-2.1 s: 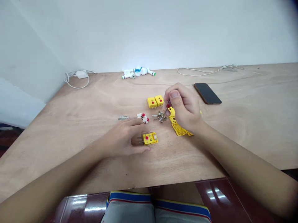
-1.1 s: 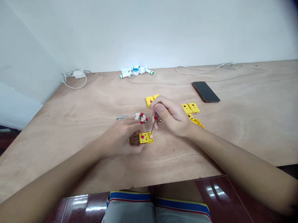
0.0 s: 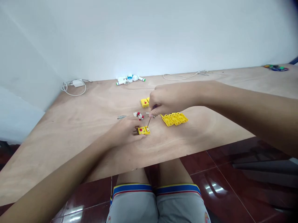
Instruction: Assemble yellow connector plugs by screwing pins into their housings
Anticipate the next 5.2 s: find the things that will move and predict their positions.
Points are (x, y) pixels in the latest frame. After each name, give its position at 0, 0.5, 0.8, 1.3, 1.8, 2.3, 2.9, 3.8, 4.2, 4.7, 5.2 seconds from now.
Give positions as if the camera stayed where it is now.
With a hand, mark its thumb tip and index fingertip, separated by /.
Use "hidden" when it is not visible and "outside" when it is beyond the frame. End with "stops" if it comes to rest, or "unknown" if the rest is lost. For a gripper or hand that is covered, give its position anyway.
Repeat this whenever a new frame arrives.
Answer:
small screwdriver with purple and red handle: (151, 116) (147, 119) (151, 116) (149, 118) (148, 118) (148, 119) (149, 118) (149, 118) (149, 118) (160, 112) (152, 98)
right hand: (150, 115)/(166, 110) (148, 114)/(156, 114) (149, 114)/(158, 109) (150, 118)/(158, 115) (147, 115)/(140, 117) (145, 117)/(142, 118) (145, 116)/(141, 115) (147, 115)/(143, 116) (146, 115)/(144, 115) (155, 113)/(154, 112) (143, 98)/(145, 103)

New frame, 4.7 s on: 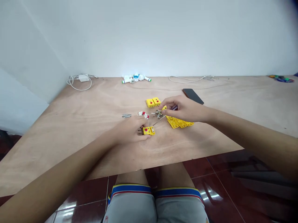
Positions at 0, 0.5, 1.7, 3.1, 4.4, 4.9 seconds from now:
small screwdriver with purple and red handle: (167, 113) (162, 98) (156, 126) (166, 106) (159, 114) (161, 116)
left hand: (150, 136)/(144, 132) (150, 135)/(143, 133) (150, 136)/(149, 131) (151, 136)/(146, 132) (149, 135)/(155, 134) (152, 135)/(153, 134)
right hand: (162, 114)/(161, 113) (153, 97)/(153, 103) (155, 129)/(156, 131) (161, 110)/(161, 112) (155, 108)/(157, 116) (156, 114)/(168, 117)

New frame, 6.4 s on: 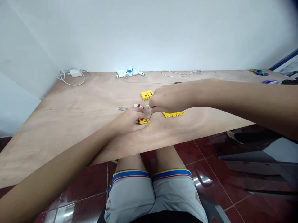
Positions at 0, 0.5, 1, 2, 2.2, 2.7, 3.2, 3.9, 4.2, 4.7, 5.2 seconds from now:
small screwdriver with purple and red handle: (153, 110) (152, 110) (151, 111) (152, 110) (152, 110) (152, 110) (152, 109) (157, 108) (158, 108) (164, 110) (163, 110)
right hand: (153, 110)/(161, 111) (152, 109)/(161, 113) (149, 110)/(156, 114) (149, 110)/(143, 111) (147, 110)/(143, 111) (148, 109)/(145, 110) (148, 110)/(140, 106) (152, 108)/(145, 103) (156, 109)/(149, 107) (160, 111)/(156, 108) (159, 112)/(160, 115)

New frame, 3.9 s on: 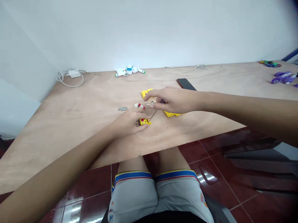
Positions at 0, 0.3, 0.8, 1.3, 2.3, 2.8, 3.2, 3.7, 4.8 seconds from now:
small screwdriver with purple and red handle: (158, 108) (159, 107) (165, 109) (164, 110) (150, 110) (150, 115) (150, 110) (158, 101) (149, 114)
left hand: (148, 125)/(150, 122) (148, 125)/(151, 122) (148, 125)/(152, 121) (148, 123)/(150, 122) (147, 123)/(145, 119) (147, 123)/(138, 122) (146, 123)/(138, 122) (145, 123)/(137, 122) (147, 123)/(135, 122)
right hand: (152, 108)/(145, 103) (156, 109)/(149, 106) (161, 111)/(157, 108) (160, 112)/(161, 115) (149, 119)/(148, 117) (150, 120)/(149, 122) (150, 115)/(148, 117) (156, 105)/(154, 107) (148, 122)/(145, 119)

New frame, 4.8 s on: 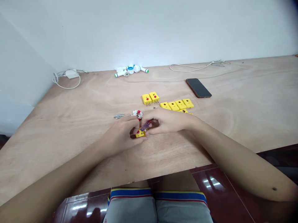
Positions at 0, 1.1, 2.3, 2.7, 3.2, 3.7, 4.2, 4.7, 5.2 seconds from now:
small screwdriver with purple and red handle: (149, 125) (163, 96) (150, 107) (147, 108) (148, 111) (150, 114) (147, 115) (153, 117) (146, 121)
left hand: (146, 136)/(131, 135) (138, 136)/(129, 135) (145, 137)/(147, 128) (145, 138)/(146, 129) (144, 137)/(148, 128) (145, 138)/(143, 132) (144, 138)/(143, 132) (144, 139)/(139, 133) (144, 138)/(143, 131)
right hand: (147, 134)/(143, 131) (150, 99)/(161, 102) (139, 97)/(145, 103) (140, 99)/(143, 105) (139, 101)/(142, 107) (139, 105)/(157, 111) (133, 105)/(156, 114) (151, 115)/(166, 119) (138, 120)/(143, 122)

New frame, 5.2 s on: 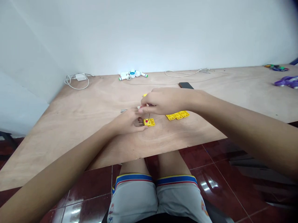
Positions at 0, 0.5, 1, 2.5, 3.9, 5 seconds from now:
small screwdriver with purple and red handle: (149, 111) (150, 108) (150, 108) (153, 108) (152, 108) (156, 105)
right hand: (143, 110)/(147, 113) (148, 108)/(143, 109) (147, 107)/(140, 106) (146, 105)/(146, 108) (152, 110)/(145, 111) (154, 108)/(152, 109)

